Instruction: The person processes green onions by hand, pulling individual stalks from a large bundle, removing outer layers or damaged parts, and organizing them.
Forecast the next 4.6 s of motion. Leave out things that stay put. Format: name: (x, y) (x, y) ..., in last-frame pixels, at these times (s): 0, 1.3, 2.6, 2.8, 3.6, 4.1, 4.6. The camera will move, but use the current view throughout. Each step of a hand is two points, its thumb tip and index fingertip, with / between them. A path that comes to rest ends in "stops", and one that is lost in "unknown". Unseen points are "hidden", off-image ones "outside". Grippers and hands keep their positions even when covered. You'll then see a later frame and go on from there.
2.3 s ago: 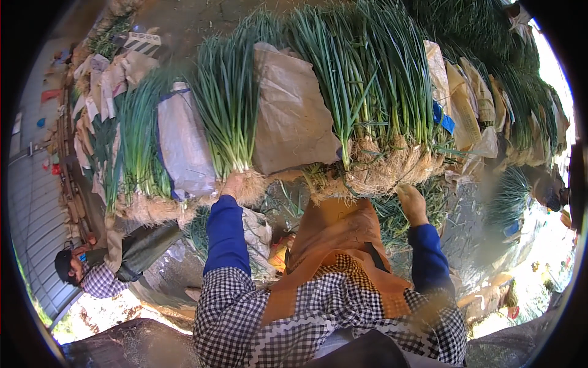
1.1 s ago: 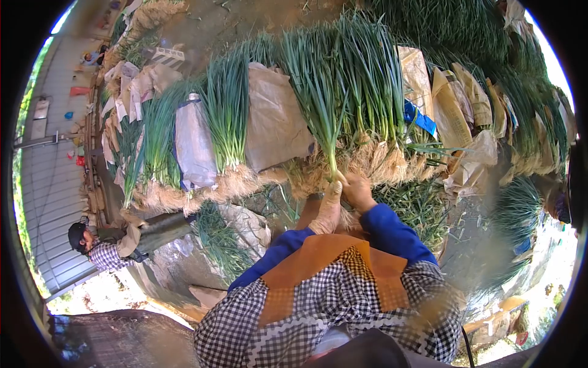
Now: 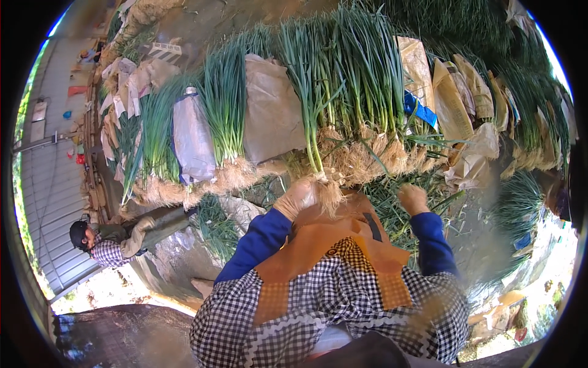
bunch of green onions: (309, 124) (319, 124) (322, 127) (323, 128) (320, 128) (313, 122) (320, 129)
left hand: (322, 174)/(332, 172) (340, 182)/(341, 182) (338, 172)/(344, 171) (330, 171)/(337, 172) (341, 181)/(348, 182) (328, 172)/(334, 165) (350, 185)/(353, 181)
right hand: (395, 192)/(398, 189) (360, 197)/(366, 200) (355, 175)/(356, 183) (386, 217)/(390, 219) (339, 146)/(340, 147) (364, 137)/(367, 142) (355, 149)/(363, 152)

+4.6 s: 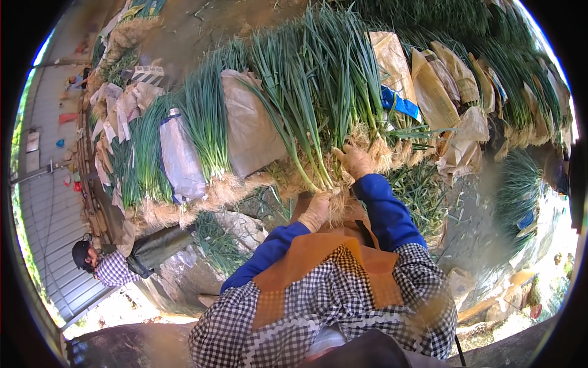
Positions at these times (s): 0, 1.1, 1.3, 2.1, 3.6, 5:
left hand: (337, 189)/(339, 185) (327, 185)/(329, 180) (322, 184)/(326, 181) (313, 183)/(322, 181) (315, 187)/(317, 185) (312, 186)/(315, 176)
right hand: (337, 153)/(346, 154) (380, 194)/(374, 210) (382, 195)/(388, 193) (381, 213)/(381, 208) (344, 221)/(336, 217) (370, 128)/(380, 128)

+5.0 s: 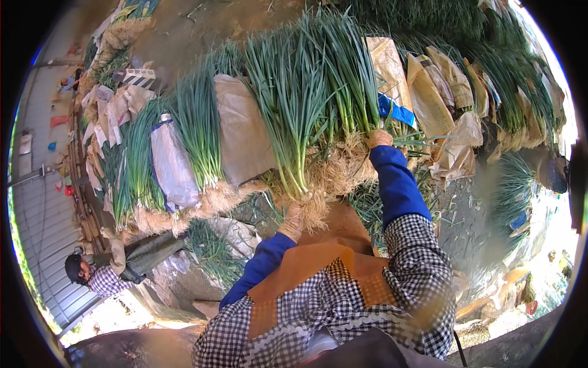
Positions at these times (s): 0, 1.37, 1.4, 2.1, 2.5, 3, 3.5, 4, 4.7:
bunch of green onions: (291, 136) (300, 141) (301, 141) (307, 139) (300, 149) (311, 145) (313, 147) (288, 134) (305, 140)
left hand: (306, 196)/(310, 186) (315, 193)/(322, 189) (316, 193)/(322, 189) (318, 197)/(320, 190) (324, 199)/(324, 194) (324, 195)/(326, 190) (322, 193)/(326, 191) (300, 185)/(303, 178) (314, 192)/(316, 185)
right hand: (363, 135)/(373, 135) (338, 228)/(341, 229) (345, 229)/(349, 230) (368, 184)/(371, 182) (342, 172)/(348, 180) (340, 181)/(339, 181) (344, 219)/(348, 217) (318, 179)/(320, 167) (330, 188)/(330, 188)

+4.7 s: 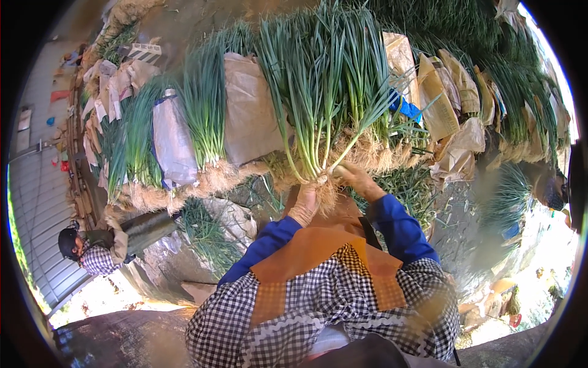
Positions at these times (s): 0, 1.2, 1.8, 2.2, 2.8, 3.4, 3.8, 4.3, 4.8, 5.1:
bunch of green onions: (314, 124) (321, 142) (319, 140) (319, 139) (315, 134) (315, 129) (316, 127) (311, 131) (310, 126) (303, 127)
left hand: (318, 177)/(321, 171) (347, 191)/(351, 186) (338, 185)/(340, 180) (336, 181)/(342, 180) (334, 185)/(337, 183) (326, 172)/(332, 169) (320, 181)/(331, 178) (320, 180)/(326, 176) (311, 178)/(323, 174) (306, 179)/(319, 176)
right hand: (336, 175)/(335, 174) (362, 157)/(360, 164) (360, 166)/(368, 170) (344, 205)/(344, 202) (355, 140)/(353, 150) (390, 202)/(393, 199) (354, 139)/(347, 142) (340, 155)/(333, 158) (354, 166)/(351, 161) (331, 171)/(329, 166)

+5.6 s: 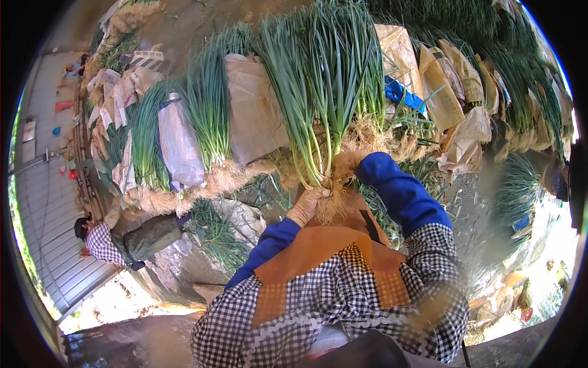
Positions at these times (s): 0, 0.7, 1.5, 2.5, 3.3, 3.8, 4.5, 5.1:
bunch of green onions: (314, 127) (312, 121) (286, 121) (297, 124) (303, 133) (305, 140) (211, 109) (301, 132)
left hand: (325, 190)/(327, 180) (314, 181)/(318, 173) (294, 188)/(298, 170) (298, 177)/(308, 175) (305, 196)/(317, 184) (309, 201)/(318, 192) (175, 194)/(186, 210) (326, 184)/(328, 170)
right hand: (332, 175)/(334, 174) (352, 149)/(352, 151) (354, 119)/(351, 125) (370, 210)/(365, 204) (332, 194)/(327, 182) (325, 173)/(325, 170) (366, 129)/(371, 129) (339, 150)/(340, 151)

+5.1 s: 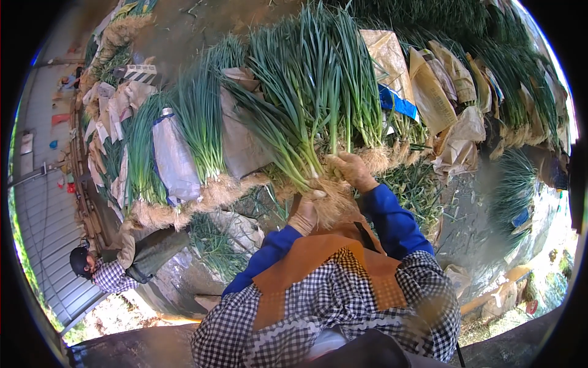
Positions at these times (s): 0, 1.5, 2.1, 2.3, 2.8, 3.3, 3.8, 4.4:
bunch of green onions: (292, 145) (285, 149) (279, 150) (270, 145) (268, 148) (274, 145) (269, 145) (269, 143)
single green onion stalk: hidden (371, 218) (339, 167) (308, 154) hidden hidden hidden hidden
left hand: (318, 195)/(320, 181) (303, 185)/(312, 182) (301, 192)/(304, 184) (303, 196)/(305, 185) (283, 191)/(288, 172) (282, 183)/(288, 171) (275, 187)/(283, 169) (278, 187)/(286, 166)
right hand: (330, 161)/(331, 162) (395, 193)/(395, 195) (398, 132)/(385, 131) (365, 144)/(358, 144) (362, 182)/(356, 186) (334, 192)/(337, 185) (353, 203)/(358, 192) (341, 199)/(341, 184)

